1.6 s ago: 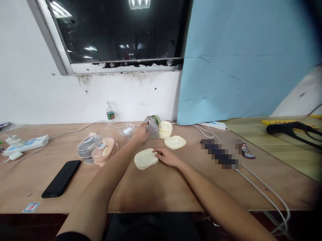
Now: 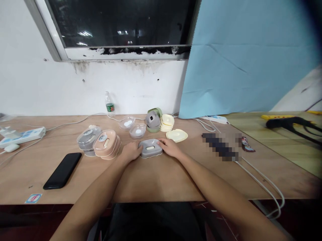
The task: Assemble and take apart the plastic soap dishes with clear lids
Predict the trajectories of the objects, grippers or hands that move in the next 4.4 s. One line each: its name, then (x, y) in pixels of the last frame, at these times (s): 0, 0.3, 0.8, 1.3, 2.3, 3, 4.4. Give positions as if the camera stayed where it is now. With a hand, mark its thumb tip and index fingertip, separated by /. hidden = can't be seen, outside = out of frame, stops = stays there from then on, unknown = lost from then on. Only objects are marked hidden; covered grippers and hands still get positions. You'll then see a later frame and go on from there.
clear lid with sticker: (138, 131) (140, 130) (138, 132) (151, 140) (152, 143) (151, 143) hidden
left hand: (142, 145)/(141, 146) (140, 138)/(138, 131) (136, 137)/(135, 133) (141, 137)/(139, 130) (146, 142)/(144, 139) (134, 140)/(136, 136) (136, 147)/(137, 146)
right hand: (158, 142)/(154, 141) (158, 142)/(156, 141) (158, 142)/(156, 141) (162, 135)/(159, 137) (161, 139)/(160, 139) (159, 140)/(158, 141) (168, 137)/(170, 135)

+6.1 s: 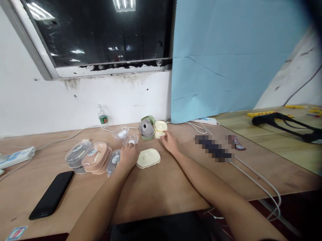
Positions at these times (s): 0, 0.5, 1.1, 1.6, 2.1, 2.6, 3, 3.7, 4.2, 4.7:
grey slotted soap dish tray: (146, 128) (146, 128) (147, 142) (152, 154) (150, 156) (152, 157) (149, 157) stops
clear lid with sticker: (131, 140) (131, 140) (131, 140) (131, 140) (131, 140) (131, 140) (131, 143) (149, 146) (148, 153) (149, 154)
left hand: (139, 152)/(136, 148) (140, 153)/(136, 148) (141, 147)/(140, 139) (151, 158)/(146, 149) (144, 155)/(143, 148) (148, 156)/(144, 149) (139, 153)/(138, 147) (142, 148)/(138, 138) (141, 151)/(138, 151) (142, 151)/(139, 150)
right hand: (161, 137)/(162, 132) (147, 130)/(147, 129) (161, 135)/(158, 139) (155, 145)/(155, 149) (155, 150)/(156, 152) (157, 150)/(155, 148) (156, 151)/(154, 149) (155, 144)/(155, 141) (153, 147)/(161, 154) (154, 146)/(160, 153)

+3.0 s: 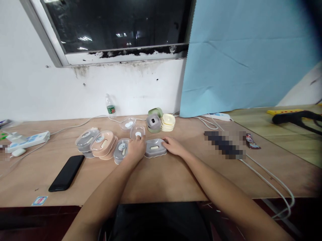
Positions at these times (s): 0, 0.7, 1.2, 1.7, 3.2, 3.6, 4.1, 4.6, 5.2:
grey slotted soap dish tray: (155, 148) (156, 149) (155, 148) (156, 149) (129, 145) (127, 144) (124, 147) stops
cream soap dish base: (169, 119) (169, 119) (169, 119) (169, 119) (169, 119) (169, 119) (169, 120) (174, 118) (158, 142)
clear lid with sticker: (138, 133) (156, 137) (155, 144) (155, 145) (129, 141) (127, 139) (124, 142) stops
left hand: (145, 143)/(144, 137) (149, 138)/(146, 128) (148, 141)/(144, 142) (148, 142)/(145, 141) (132, 157)/(124, 138) (134, 153)/(120, 135) (173, 164)/(165, 150) (167, 158)/(160, 144) (155, 142)/(151, 137)
right hand: (162, 142)/(161, 141) (162, 136)/(162, 133) (160, 138)/(168, 146) (161, 137)/(166, 145) (160, 139)/(161, 139) (168, 132)/(169, 132) (169, 128)/(170, 122) (169, 129)/(170, 128) (153, 152)/(156, 152)

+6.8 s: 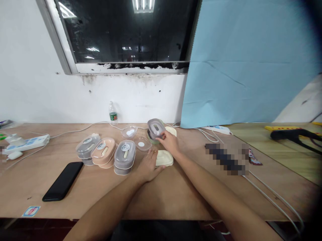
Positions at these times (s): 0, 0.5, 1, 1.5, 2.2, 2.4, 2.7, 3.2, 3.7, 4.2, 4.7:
grey slotted soap dish tray: (156, 129) (164, 141) (163, 152) (161, 154) (162, 157) (162, 156) (162, 156) (162, 157) (162, 157) (162, 157) (164, 159)
clear lid with sticker: (142, 143) (142, 143) (142, 143) (142, 143) (142, 143) (142, 143) (142, 143) (142, 143) (142, 143) (150, 141) (161, 149)
left hand: (165, 167)/(159, 152) (158, 154)/(146, 140) (159, 155)/(154, 153) (159, 159)/(153, 156) (161, 162)/(153, 150) (162, 164)/(155, 151) (160, 167)/(156, 152) (159, 166)/(155, 151) (157, 155)/(152, 147) (158, 154)/(149, 142) (154, 150)/(150, 143)
right hand: (157, 138)/(161, 136) (178, 144)/(174, 148) (171, 143)/(174, 156) (166, 150)/(172, 155) (166, 151)/(166, 154) (167, 150)/(167, 153) (167, 150)/(166, 150) (168, 149)/(167, 151) (167, 149)/(167, 152) (166, 151)/(166, 152) (168, 148)/(167, 141)

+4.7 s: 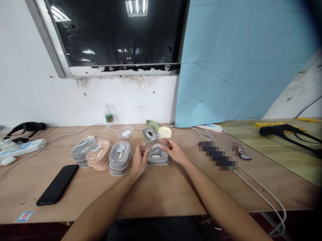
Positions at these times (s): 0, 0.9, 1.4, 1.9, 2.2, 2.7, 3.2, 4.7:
grey slotted soap dish tray: (157, 157) (158, 158) (159, 158) (97, 127) (90, 134) (80, 144) stops
grey slotted soap dish tray: (150, 133) (150, 133) (150, 133) (150, 133) (150, 133) (150, 133) (150, 133) (158, 139)
cream soap dish base: (165, 132) (165, 132) (165, 132) (165, 132) (165, 132) (165, 133) (170, 134) (153, 158)
clear lid with sticker: (155, 148) (158, 154) (160, 154) (96, 122) (90, 130) (81, 140) stops
left hand: (148, 150)/(144, 143) (151, 154)/(149, 148) (160, 170)/(157, 150) (103, 138)/(86, 122) unknown
right hand: (162, 147)/(161, 140) (163, 152)/(171, 162) (165, 144)/(167, 152) (169, 141)/(170, 140) (168, 142)/(169, 140) (168, 139)/(170, 134) (168, 142)/(168, 141) (168, 135)/(165, 144)

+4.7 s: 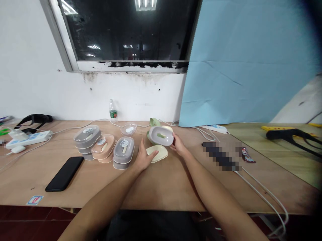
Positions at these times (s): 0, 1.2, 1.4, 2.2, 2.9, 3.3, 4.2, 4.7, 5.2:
grey slotted soap dish tray: (162, 136) (166, 155) (167, 158) (167, 163) (164, 156) (165, 160) (162, 158) (155, 160) (161, 158)
cream soap dish base: (157, 153) (167, 166) (167, 166) (167, 166) (167, 166) (167, 166) hidden hidden hidden
clear lid with sticker: (129, 129) (129, 129) (129, 129) (129, 129) (129, 129) (129, 129) (129, 129) (128, 130) (164, 146)
left hand: (156, 152)/(143, 139) (159, 167)/(158, 147) (162, 171)/(160, 148) (160, 176)/(163, 152) (163, 172)/(161, 147) (162, 172)/(160, 148) (163, 169)/(157, 149) (162, 169)/(157, 150) (163, 167)/(147, 140)
right hand: (172, 133)/(168, 142) (169, 147)/(176, 149) (170, 151)/(175, 152) (170, 159)/(176, 157) (164, 147)/(168, 145) (169, 157)/(174, 156) (140, 134)/(139, 133) (129, 133)/(130, 130) (171, 140)/(172, 141)

